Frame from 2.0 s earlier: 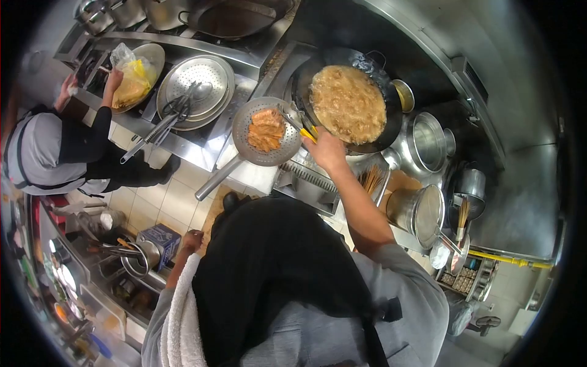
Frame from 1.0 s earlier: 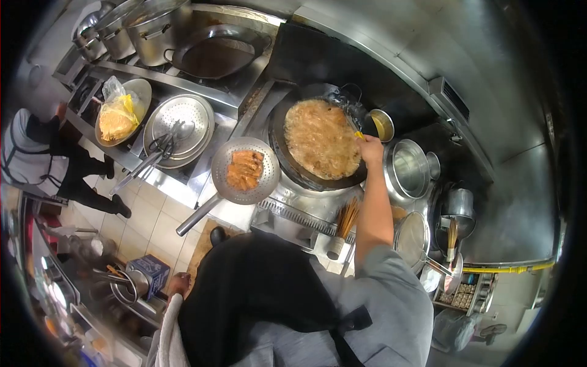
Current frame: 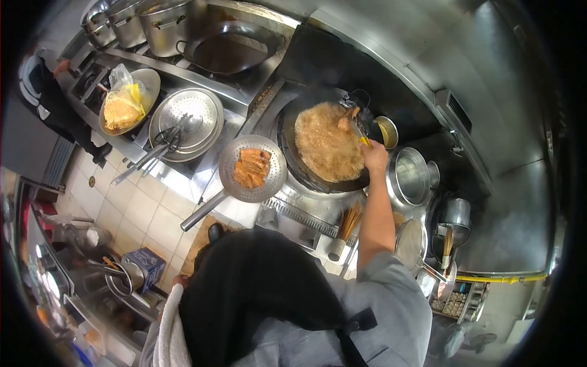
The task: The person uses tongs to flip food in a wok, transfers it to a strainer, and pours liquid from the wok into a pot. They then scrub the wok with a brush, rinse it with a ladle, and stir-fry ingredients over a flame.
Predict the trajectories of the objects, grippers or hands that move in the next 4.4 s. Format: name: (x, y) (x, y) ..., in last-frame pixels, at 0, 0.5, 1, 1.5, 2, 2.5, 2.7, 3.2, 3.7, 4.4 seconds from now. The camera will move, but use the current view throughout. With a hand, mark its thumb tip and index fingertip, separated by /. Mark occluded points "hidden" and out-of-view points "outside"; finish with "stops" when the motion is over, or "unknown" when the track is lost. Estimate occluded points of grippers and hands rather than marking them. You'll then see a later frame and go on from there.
yellow-handled metal tongs: (360, 134) (346, 144) (290, 177) (315, 153) (341, 152) (323, 153) (282, 163) (349, 175) (344, 165) (340, 165)
small fried meat piece: (348, 119) (327, 122) (272, 163) (274, 169) stops
browned fried meat piece: hidden hidden hidden hidden (326, 135) (292, 126) (254, 144) (252, 153) stops
left hand: (188, 271)/(186, 274) (182, 249)/(183, 251) (186, 263)/(186, 265) (188, 260)/(188, 259) (191, 266)/(191, 267) (187, 260)/(187, 262) (188, 260)/(187, 262) (187, 263)/(187, 266) (188, 256)/(188, 257) (190, 259)/(190, 259)
right hand: (362, 143)/(369, 138) (350, 159)/(358, 151) (297, 187)/(310, 178) (323, 162)/(335, 159) (344, 163)/(351, 159) (331, 168)/(339, 156) (292, 175)/(298, 167) (349, 180)/(361, 176) (348, 177)/(358, 176) (345, 173)/(352, 168)

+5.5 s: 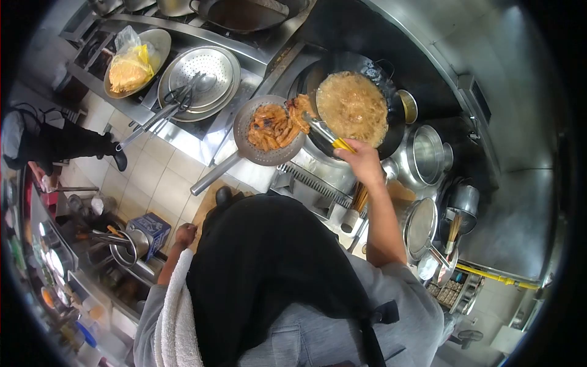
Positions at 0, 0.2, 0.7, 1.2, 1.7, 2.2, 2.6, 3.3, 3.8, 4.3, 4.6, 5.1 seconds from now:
yellow-handled metal tongs: (328, 135) (306, 152) (378, 144) (377, 131) (394, 132) (352, 125) (294, 141) (363, 117) (379, 132) (317, 135) (321, 147) (352, 91)
broad fried meat piece: (299, 112) (279, 134) (271, 137) (271, 137) (271, 137) (271, 137) hidden hidden hidden hidden hidden hidden
long fried meat slab: hidden hidden hidden hidden (375, 121) (318, 106) (263, 138) (260, 142) stops
small fried meat piece: hidden hidden hidden hidden hidden hidden hidden hidden (367, 107) (296, 112) (282, 123) hidden
right hand: (339, 150)/(342, 140) (311, 165)/(319, 152) (378, 153)/(391, 154) (377, 143)/(384, 140) (394, 145)/(403, 140) (357, 142)/(365, 131) (300, 153)/(308, 142) (368, 128)/(374, 128) (382, 145)/(386, 141) (324, 150)/(335, 140) (326, 156)/(341, 146) (348, 96)/(358, 101)

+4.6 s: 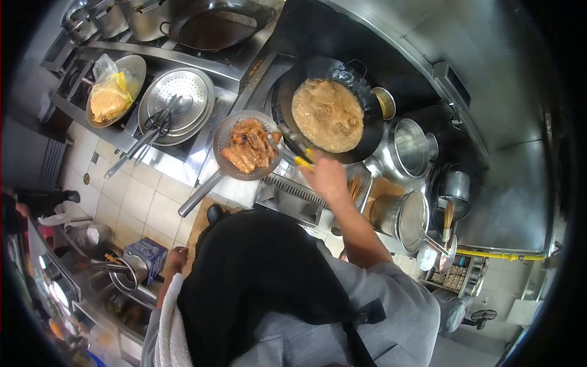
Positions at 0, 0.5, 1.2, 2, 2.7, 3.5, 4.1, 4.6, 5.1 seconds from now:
yellow-handled metal tongs: (297, 156) (324, 96) (340, 113) (351, 132) (351, 121) (300, 142) (321, 168) (348, 121) (330, 119)
dark fried meat strip: hidden hidden (319, 96) (254, 133) (254, 133) hidden hidden hidden hidden
large fried meat slab: hidden hidden hidden hidden (323, 105) (266, 124) (247, 156) stops
right hand: (304, 164)/(317, 152) (322, 101)/(332, 105) (346, 128)/(351, 123) (350, 141)/(363, 142) (355, 130)/(361, 128) (308, 159)/(315, 144) (321, 177)/(334, 163) (350, 124)/(358, 127) (340, 121)/(347, 123)

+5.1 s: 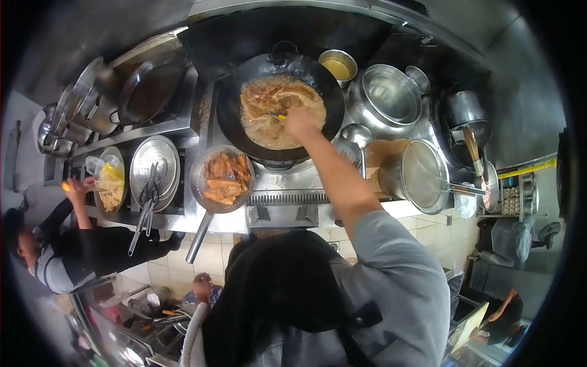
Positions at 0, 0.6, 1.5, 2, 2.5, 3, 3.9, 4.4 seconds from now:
yellow-handled metal tongs: (279, 117) (316, 203) (287, 202) stops
dark cloth: hidden hidden hidden hidden hidden hidden outside (294, 303)
left hand: (212, 277)/(212, 274) (153, 210)/(150, 200) (233, 247)/(232, 249) (368, 350)/(375, 355) outside unknown
right hand: (284, 115)/(295, 112) (311, 213)/(331, 200) (316, 249)/(321, 245) (335, 265)/(341, 260) (312, 316)/(321, 308) unknown

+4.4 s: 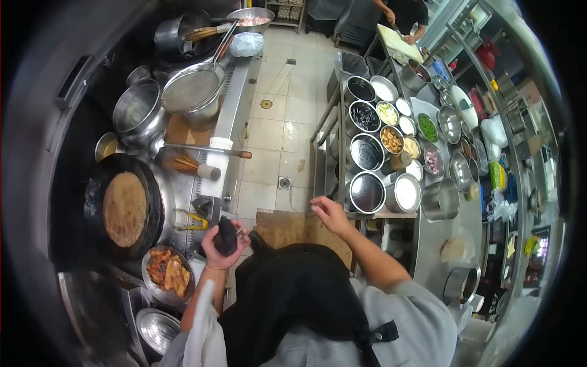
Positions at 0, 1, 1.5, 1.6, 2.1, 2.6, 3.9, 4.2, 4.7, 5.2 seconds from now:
steel oil pot: hidden hidden (336, 137) (329, 137) (300, 143) (297, 120) (224, 131) (239, 122) (222, 125) (245, 111)
dark cloth: (226, 237) (229, 196) (208, 195) (197, 198) (141, 226) (142, 223) (173, 177) (186, 162) (171, 177) (211, 149)
bamboo wok brush: (193, 167) (193, 167) (193, 167) (193, 167) (193, 167) (193, 167) (185, 167) (190, 162) (176, 173) (183, 178)
left hand: (215, 224)/(234, 220) (221, 192)/(228, 196) (201, 195)/(210, 199) (183, 201)/(193, 201) (128, 227)/(139, 219) (134, 219)/(139, 216) (190, 169)/(184, 175) (201, 160)/(195, 169) (182, 178)/(176, 183) (228, 142)/(228, 145)
right hand: (315, 206)/(315, 200) (338, 143)/(334, 141) (325, 147)/(328, 149) (319, 149)/(323, 151) (312, 151)/(306, 152) (323, 132)/(319, 135) (277, 128)/(275, 133) (289, 124)/(288, 130) (271, 124)/(270, 128) (299, 110)/(296, 114)

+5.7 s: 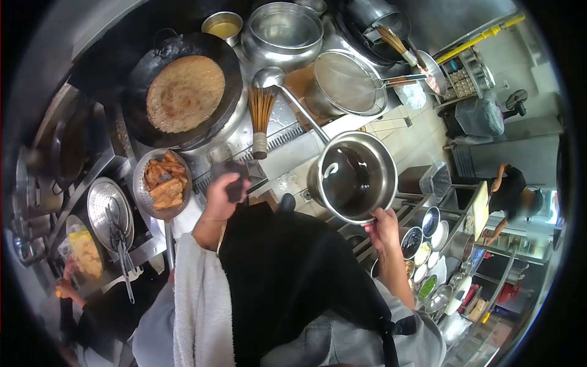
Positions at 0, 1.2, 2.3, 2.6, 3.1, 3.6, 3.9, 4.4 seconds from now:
large black wok: (184, 92) (176, 91) (189, 93) (202, 93) (221, 92) (227, 92) (228, 92) (225, 87)
steel oil pot: (354, 177) (304, 143) (311, 146) (314, 148) (316, 149) stops
dark cloth: (231, 179) (185, 149) (175, 190) (180, 193) (197, 195) (201, 194) (201, 193) (197, 190)
left hand: (233, 171)/(242, 163) (184, 137)/(186, 138) (176, 177)/(183, 181) (185, 181)/(190, 184) (200, 182)/(206, 187) (207, 184)/(210, 186) (206, 184)/(210, 187) (203, 180)/(206, 182)
right hand: (374, 208)/(369, 203) (331, 162)/(324, 165) (343, 168)/(338, 173) stops

